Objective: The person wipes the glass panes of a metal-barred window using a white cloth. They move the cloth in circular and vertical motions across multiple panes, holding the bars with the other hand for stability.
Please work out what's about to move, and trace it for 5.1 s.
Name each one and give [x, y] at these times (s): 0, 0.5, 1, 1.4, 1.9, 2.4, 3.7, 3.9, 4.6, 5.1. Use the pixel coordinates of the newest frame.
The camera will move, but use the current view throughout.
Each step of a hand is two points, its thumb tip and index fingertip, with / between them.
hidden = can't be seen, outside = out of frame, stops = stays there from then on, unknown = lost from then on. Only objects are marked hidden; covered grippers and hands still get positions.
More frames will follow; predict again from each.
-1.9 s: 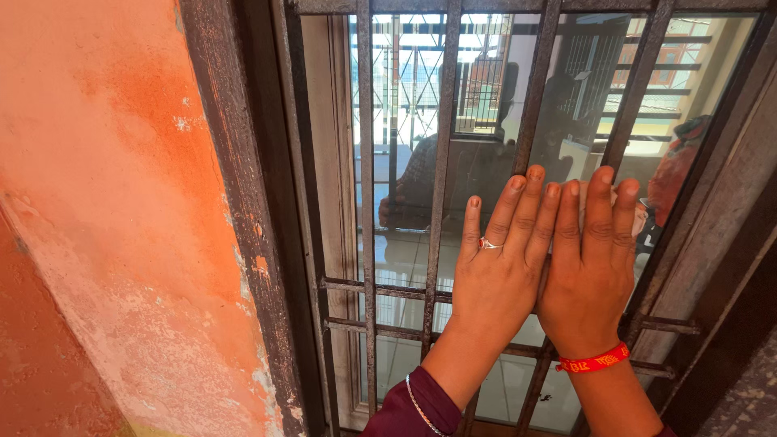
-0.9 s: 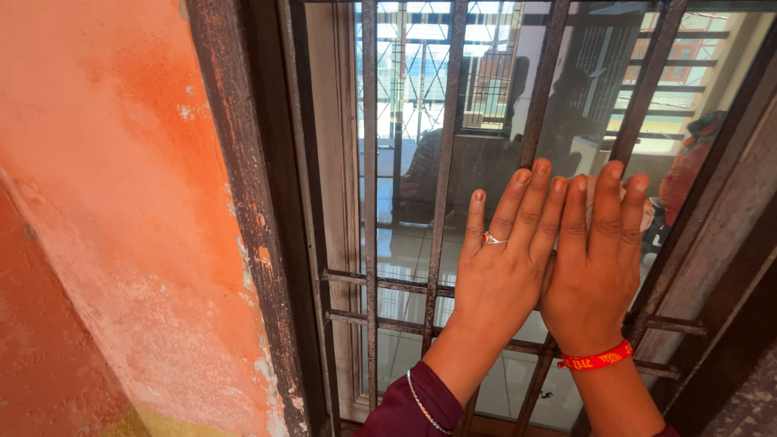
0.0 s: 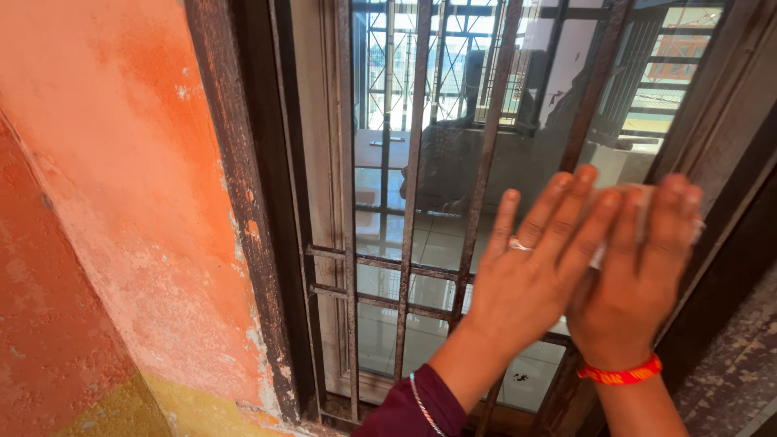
white cloth: [640, 222] [712, 230] [718, 227] [749, 216] [758, 204] [748, 208] outside [769, 125] [729, 192] [750, 145]
left hand: [575, 247]/[612, 194] [648, 254]/[681, 196] [650, 255]/[689, 201] [679, 252]/[703, 193] [678, 235]/[711, 180] [666, 240]/[699, 188] [674, 207]/[677, 147] [680, 174]/[676, 128] [677, 177]/[685, 134] [674, 178]/[684, 139]
right hand: [596, 231]/[634, 188] [662, 233]/[692, 192] [672, 233]/[706, 196] [724, 220]/[757, 174] [700, 214]/[748, 169] [718, 219]/[754, 171] outside [758, 164]/outside [723, 226]/[747, 163] [739, 174]/[769, 122]

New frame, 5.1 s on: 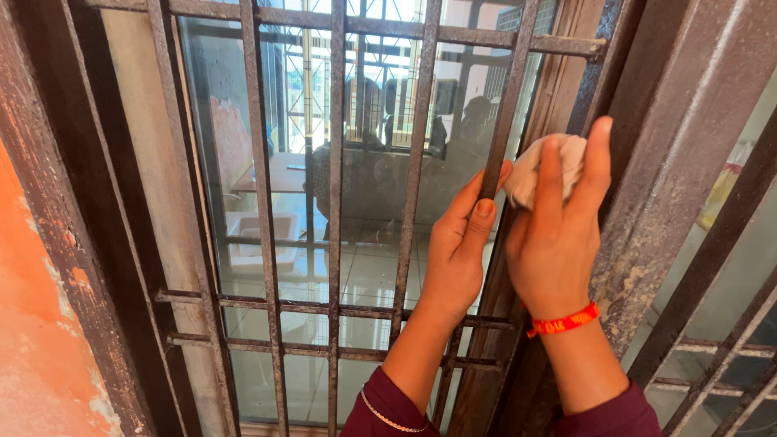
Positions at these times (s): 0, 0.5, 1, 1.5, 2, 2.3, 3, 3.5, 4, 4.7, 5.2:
white cloth: [546, 171] [542, 292] [474, 229] [487, 123] [460, 252] [480, 127] [466, 207] [453, 273] [455, 261] [454, 242] [478, 143]
left hand: [490, 201]/[502, 165] [487, 201]/[499, 166] [441, 215]/[438, 168] [431, 230]/[445, 180] [414, 223]/[403, 192] [411, 225]/[406, 194] stops
right hand: [543, 195]/[554, 152] [539, 328]/[544, 266] [456, 255]/[471, 208] [500, 166]/[499, 101] [463, 273]/[465, 226] [484, 167]/[487, 104] [465, 240]/[465, 193] [453, 295]/[450, 248] [453, 286]/[451, 243] [453, 269]/[458, 219] [481, 186]/[482, 126]

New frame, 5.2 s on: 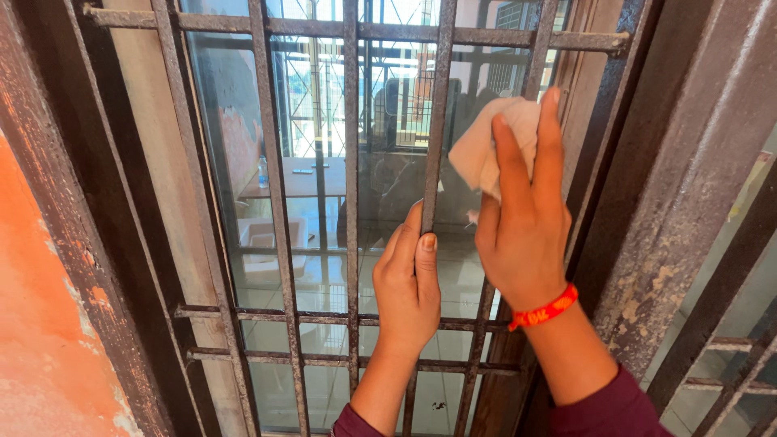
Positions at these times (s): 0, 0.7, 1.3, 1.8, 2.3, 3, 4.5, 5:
white cloth: [498, 146] [434, 126] [426, 211] [428, 255] [423, 204] [488, 321] [501, 255] [581, 145]
left hand: [426, 234]/[424, 200] [378, 245]/[393, 189] [377, 272]/[369, 198] [389, 279]/[404, 197] [392, 270]/[387, 186] [443, 238]/[442, 198] [444, 241]/[440, 204] [443, 243]/[441, 206]
right hand: [501, 189]/[502, 128] [424, 181]/[447, 105] [414, 251]/[437, 193] [425, 291]/[431, 242] [440, 227]/[447, 180] [495, 337]/[496, 300] [492, 273]/[505, 247] [569, 184]/[569, 124]

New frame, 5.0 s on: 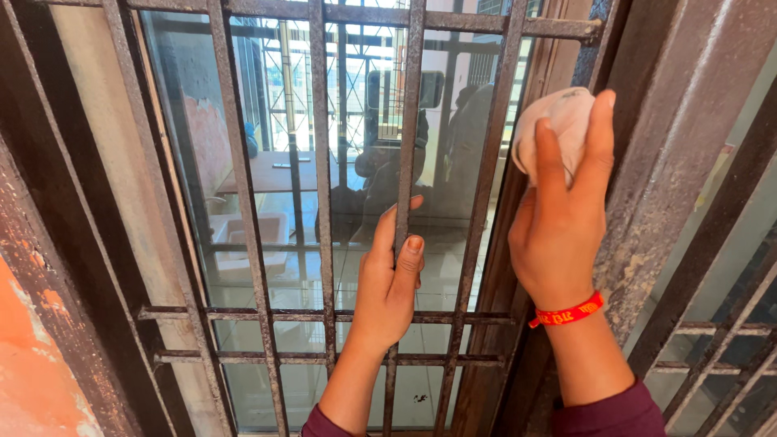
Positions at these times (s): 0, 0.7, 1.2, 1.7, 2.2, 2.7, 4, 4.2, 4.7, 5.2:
white cloth: [555, 134] [647, 99] [592, 209] [598, 173] [619, 148] [577, 253] [585, 277] [586, 280] [659, 91] [657, 148]
right hand: [544, 174]/[543, 111] [619, 155]/[647, 103] [581, 238]/[593, 193] [582, 200]/[606, 154] [595, 183]/[624, 125] [579, 260]/[580, 225] unknown

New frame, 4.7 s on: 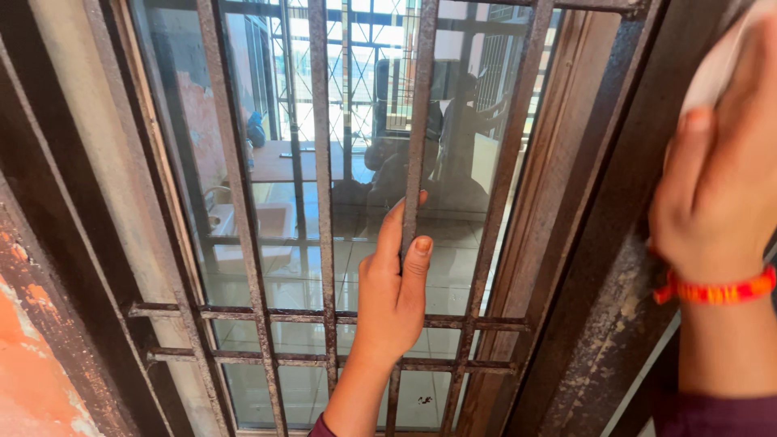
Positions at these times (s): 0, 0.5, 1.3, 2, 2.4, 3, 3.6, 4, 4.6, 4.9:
white cloth: [719, 73] [707, 141] [699, 163] [612, 269] [648, 104] [674, 159] [594, 213] [557, 286] [475, 318] [467, 350]
left hand: [426, 233]/[416, 192] [426, 233]/[417, 193] [428, 234]/[421, 194] [425, 235]/[415, 194] [425, 235]/[417, 195] [425, 233]/[417, 193] [425, 233]/[417, 194] [423, 237]/[412, 197] [421, 238]/[402, 199] [421, 238]/[400, 201]
right hand: [708, 150]/[757, 81] [704, 188]/[698, 174] [703, 192]/[681, 188] [630, 283]/[609, 272] [695, 121]/[710, 74] [643, 175]/[641, 144] [563, 216]/[589, 205] [541, 293]/[554, 276] [479, 332]/[474, 310] [469, 371]/[452, 352]

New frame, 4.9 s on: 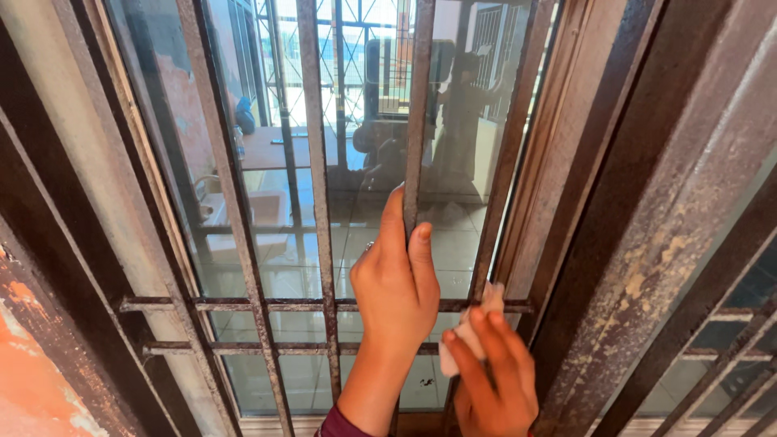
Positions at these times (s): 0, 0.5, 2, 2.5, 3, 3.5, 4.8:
white cloth: [471, 333] [479, 285] [479, 246] [502, 131] [441, 178] [405, 314] [497, 289]
left hand: [423, 220]/[400, 182] [411, 270]/[387, 228] [408, 273]/[384, 232] [408, 272]/[386, 231] [413, 316]/[369, 246] [393, 369]/[358, 280] [409, 357]/[390, 269]
right hand: [473, 353]/[456, 335] [471, 321]/[481, 285] [469, 281]/[467, 226] [503, 159]/[502, 101] [469, 212]/[451, 153] [443, 328]/[405, 281] [515, 298]/[491, 243]

